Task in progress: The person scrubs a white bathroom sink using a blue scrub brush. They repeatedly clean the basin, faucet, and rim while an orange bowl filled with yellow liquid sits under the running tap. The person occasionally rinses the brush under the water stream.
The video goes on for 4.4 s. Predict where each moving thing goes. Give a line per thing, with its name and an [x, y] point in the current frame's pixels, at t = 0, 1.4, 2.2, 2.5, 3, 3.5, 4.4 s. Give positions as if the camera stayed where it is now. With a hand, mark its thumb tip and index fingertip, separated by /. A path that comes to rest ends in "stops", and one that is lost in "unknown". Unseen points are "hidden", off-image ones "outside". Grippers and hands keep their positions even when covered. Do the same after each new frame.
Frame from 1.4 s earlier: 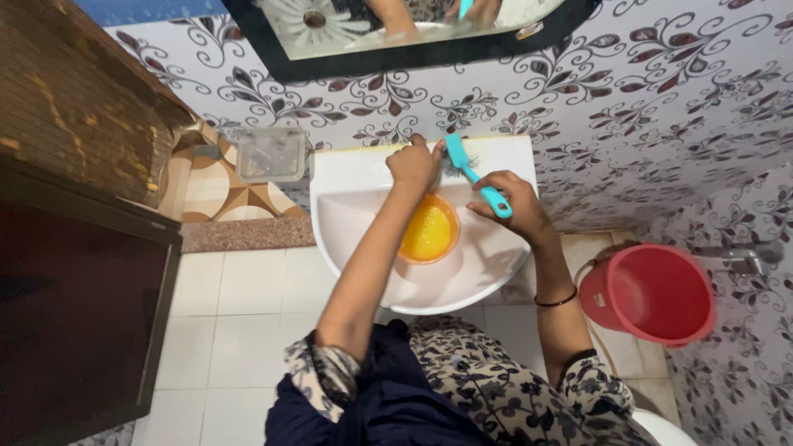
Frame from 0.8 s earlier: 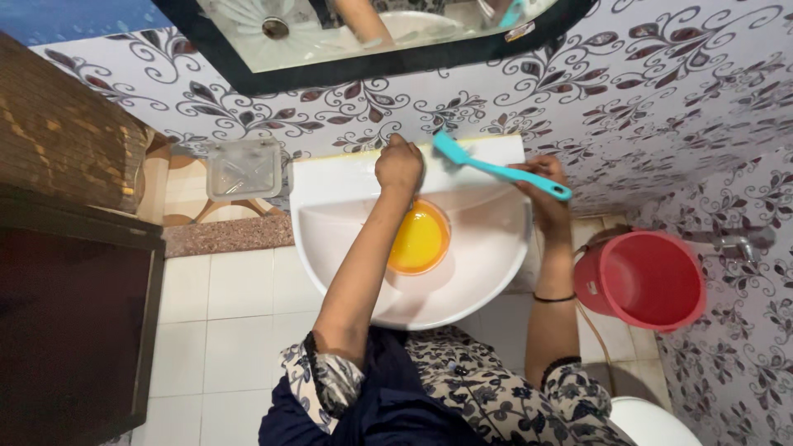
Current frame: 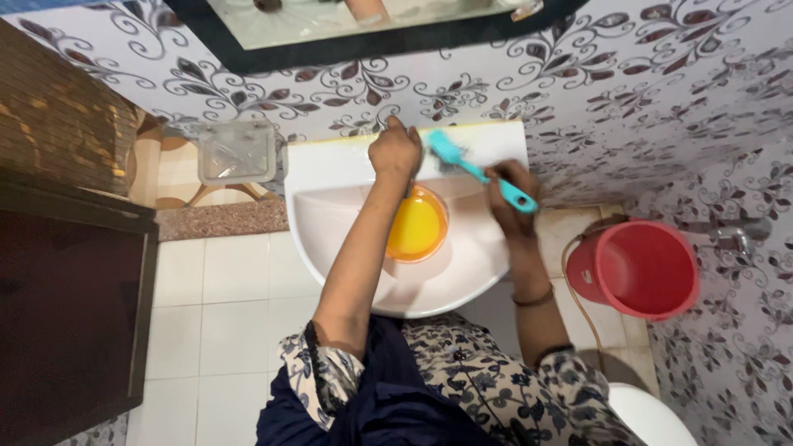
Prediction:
turquoise scrub brush: [482, 175] [510, 183] [522, 192] [501, 212] [514, 187] [459, 252] [366, 190]
left hand: [413, 130]/[394, 131] [412, 133]/[395, 130] [414, 135]/[399, 133] [410, 133]/[401, 132] [411, 133]/[402, 129] [415, 132]/[404, 129] [319, 207]/[291, 188]
right hand: [498, 173]/[497, 172] [518, 200]/[515, 196] [525, 213]/[523, 208] [513, 205]/[509, 202] [510, 191]/[508, 190] [468, 259]/[465, 253] [357, 202]/[362, 194]

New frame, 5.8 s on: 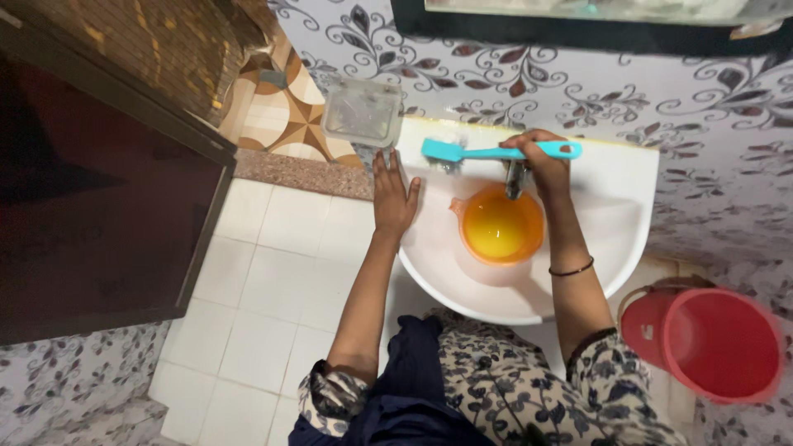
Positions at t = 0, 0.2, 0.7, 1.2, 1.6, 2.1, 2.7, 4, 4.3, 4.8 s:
turquoise scrub brush: [499, 152] [497, 128] [533, 136] [490, 129] [522, 132] [480, 119] [517, 148] [472, 182] [464, 182] [468, 161]
right hand: [510, 128]/[503, 131] [522, 127]/[515, 130] [545, 130]/[536, 135] [491, 121]/[484, 125] [521, 115]/[511, 118] [513, 116]/[507, 117] [509, 131]/[505, 134] [441, 198]/[463, 195] [430, 201]/[447, 187] [415, 183]/[434, 172]

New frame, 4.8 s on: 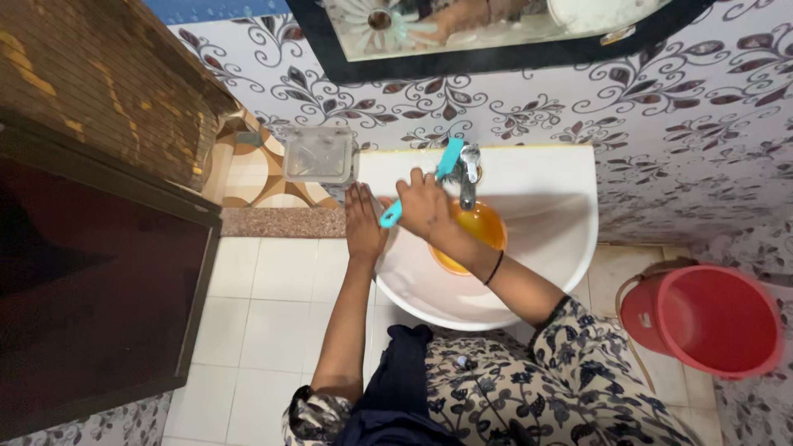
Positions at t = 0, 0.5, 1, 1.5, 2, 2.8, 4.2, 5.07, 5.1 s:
turquoise scrub brush: [424, 185] [403, 187] [448, 162] [417, 168] [427, 152] [424, 195] [414, 167] [414, 191] [409, 197]
left hand: [387, 210]/[360, 183] [384, 212]/[363, 187] [383, 208]/[359, 187] [383, 210]/[359, 188] [381, 209]/[362, 186] stops
right hand: [379, 213]/[396, 200] [367, 204]/[391, 184] [402, 176]/[407, 155] [390, 177]/[399, 160] [390, 159]/[397, 136] [402, 214]/[408, 205] [415, 177]/[409, 176] [415, 207]/[413, 200] [411, 208]/[408, 201]

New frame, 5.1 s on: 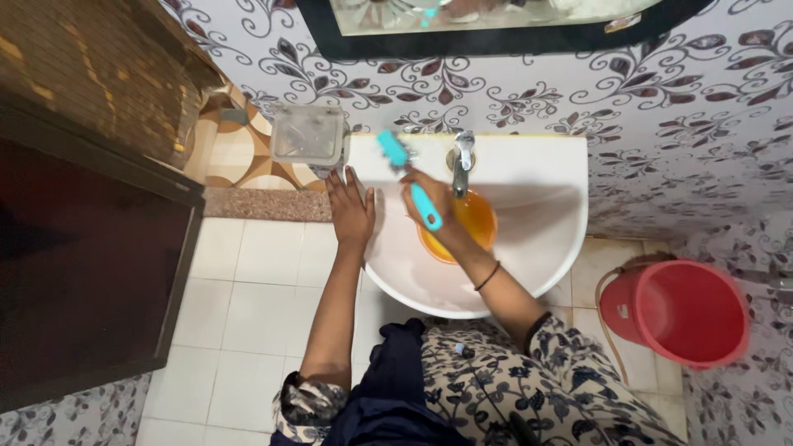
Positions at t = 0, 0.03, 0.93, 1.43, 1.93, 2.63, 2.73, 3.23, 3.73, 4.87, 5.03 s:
turquoise scrub brush: [411, 178] [405, 184] [510, 146] [502, 144] [526, 137] [599, 146] [534, 147] [543, 154] [545, 160] [585, 244] [515, 269]
right hand: [412, 194]/[410, 187] [407, 195]/[404, 188] [513, 149]/[512, 146] [509, 145]/[504, 140] [523, 133]/[518, 133] [593, 138]/[584, 138] [532, 152]/[528, 144] [548, 152]/[542, 153] [546, 154]/[541, 158] [566, 246]/[571, 246] [511, 267]/[519, 269]

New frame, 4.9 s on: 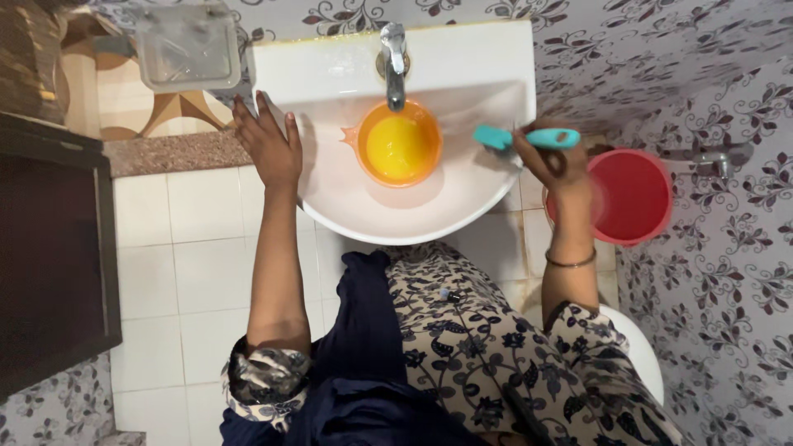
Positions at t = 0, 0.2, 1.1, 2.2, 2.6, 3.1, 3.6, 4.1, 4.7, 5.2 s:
turquoise scrub brush: [525, 140] [455, 181] [469, 157] [416, 225] [433, 176] [418, 170] [333, 187] [315, 177] [366, 203] [406, 198]
left hand: [289, 114]/[255, 92] [286, 110]/[253, 87] [279, 115]/[250, 94] [271, 124]/[247, 102] [286, 132]/[280, 102] [275, 121]/[261, 95] [276, 120]/[273, 97] [291, 125]/[280, 100] [294, 125]/[293, 100] [315, 128]/[292, 98]
right hand: [506, 146]/[511, 145] [450, 179]/[459, 180] [462, 175]/[458, 177] [420, 247]/[410, 231] [432, 196]/[434, 177] [412, 180]/[413, 168] [331, 215]/[327, 198] [323, 204]/[314, 195] [371, 228]/[361, 219] [412, 200]/[417, 203]

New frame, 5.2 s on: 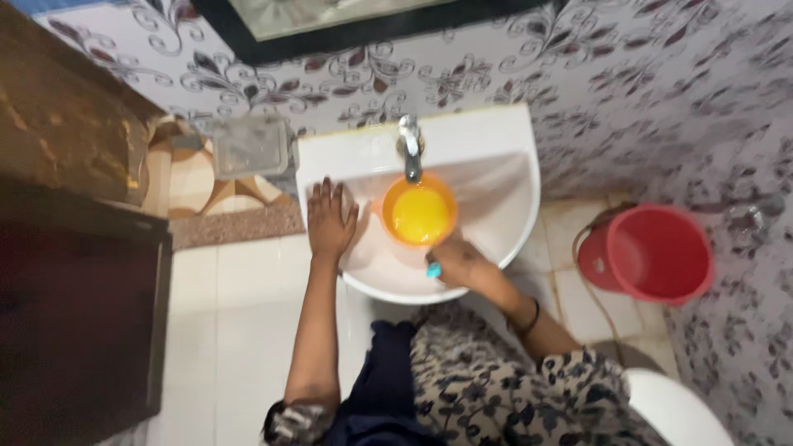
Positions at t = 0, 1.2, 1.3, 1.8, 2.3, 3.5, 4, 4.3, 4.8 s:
turquoise scrub brush: [434, 263] [451, 272] [476, 249] [489, 224] [432, 239] [502, 117] [512, 118] [496, 121] [510, 152]
right hand: [439, 264]/[444, 267] [464, 282]/[457, 279] [472, 259]/[465, 250] [497, 243]/[484, 229] [441, 257]/[423, 245] [503, 121]/[495, 127] [505, 116]/[494, 118] [508, 128]/[496, 126] [526, 152]/[509, 152]

